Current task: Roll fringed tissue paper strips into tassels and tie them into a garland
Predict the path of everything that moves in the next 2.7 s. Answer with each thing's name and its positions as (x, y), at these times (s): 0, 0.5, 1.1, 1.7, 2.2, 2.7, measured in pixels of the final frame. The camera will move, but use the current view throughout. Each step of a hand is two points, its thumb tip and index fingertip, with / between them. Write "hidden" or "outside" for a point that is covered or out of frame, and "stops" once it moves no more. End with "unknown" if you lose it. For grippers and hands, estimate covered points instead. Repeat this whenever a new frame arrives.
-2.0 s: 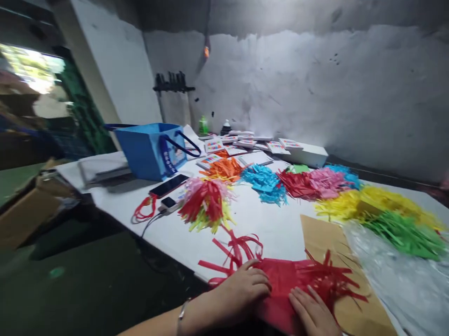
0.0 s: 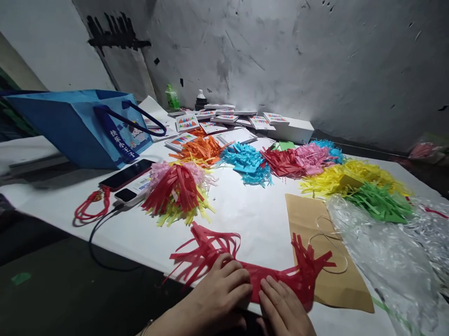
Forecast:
red fringed tissue paper tassel: (258, 280) (258, 293) (257, 302) (257, 297) (256, 304) (253, 318)
left hand: (258, 315)/(254, 295) (241, 278)/(241, 291) (246, 304)/(247, 303) (242, 284)/(244, 294) (242, 297)/(244, 306) (239, 314)/(243, 326)
right hand: (263, 312)/(258, 295) (278, 301)/(272, 303) (272, 313)/(269, 309) (278, 299)/(269, 295) (276, 309)/(269, 312) (270, 328)/(259, 322)

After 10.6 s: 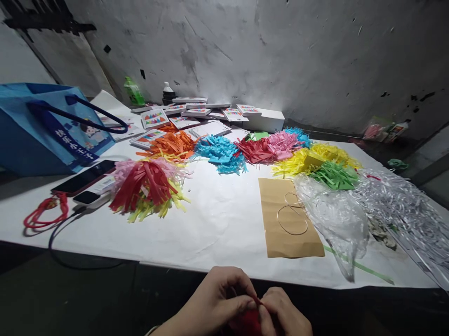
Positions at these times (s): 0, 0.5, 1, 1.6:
left hand: (251, 305)/(256, 308) (244, 305)/(253, 313) (242, 307)/(246, 311) (245, 308)/(247, 316)

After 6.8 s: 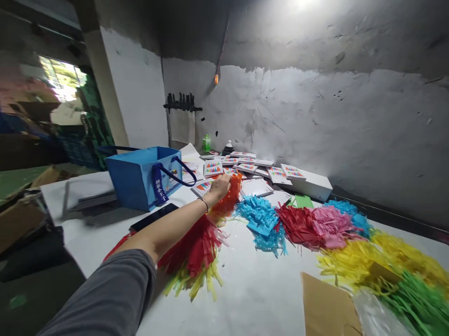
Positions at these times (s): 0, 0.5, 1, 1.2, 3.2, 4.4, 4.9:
blue fringed tissue paper stack: (261, 222) (263, 223) (254, 235) (260, 294) (253, 303) (254, 310) (253, 313)
left hand: (236, 187)/(234, 182) (262, 223)/(261, 217) (268, 233)/(267, 225) (269, 276)/(269, 272) (265, 284)/(266, 273) (266, 316)/(274, 307) (262, 315)/(275, 308)

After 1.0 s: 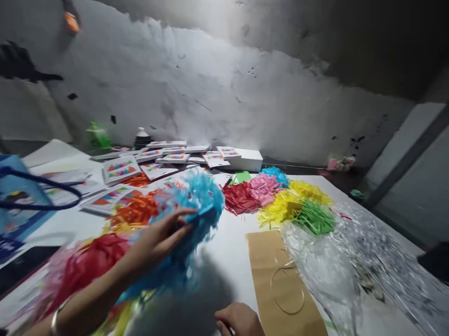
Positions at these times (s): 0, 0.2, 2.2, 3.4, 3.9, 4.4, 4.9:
blue fringed tissue paper stack: (179, 233) (202, 282) (195, 294) (196, 300) (196, 303) (195, 301) (195, 299)
left hand: (192, 225)/(196, 216) (208, 261)/(211, 255) (204, 271)/(209, 259) (210, 296)/(219, 282) (206, 298)/(218, 283) (202, 299)/(210, 286) (201, 296)/(206, 290)
right hand: (228, 324)/(220, 317) (286, 294)/(280, 287) (284, 281)/(280, 271) (216, 296)/(210, 289) (211, 292)/(213, 302) (215, 288)/(213, 288) (221, 290)/(211, 286)

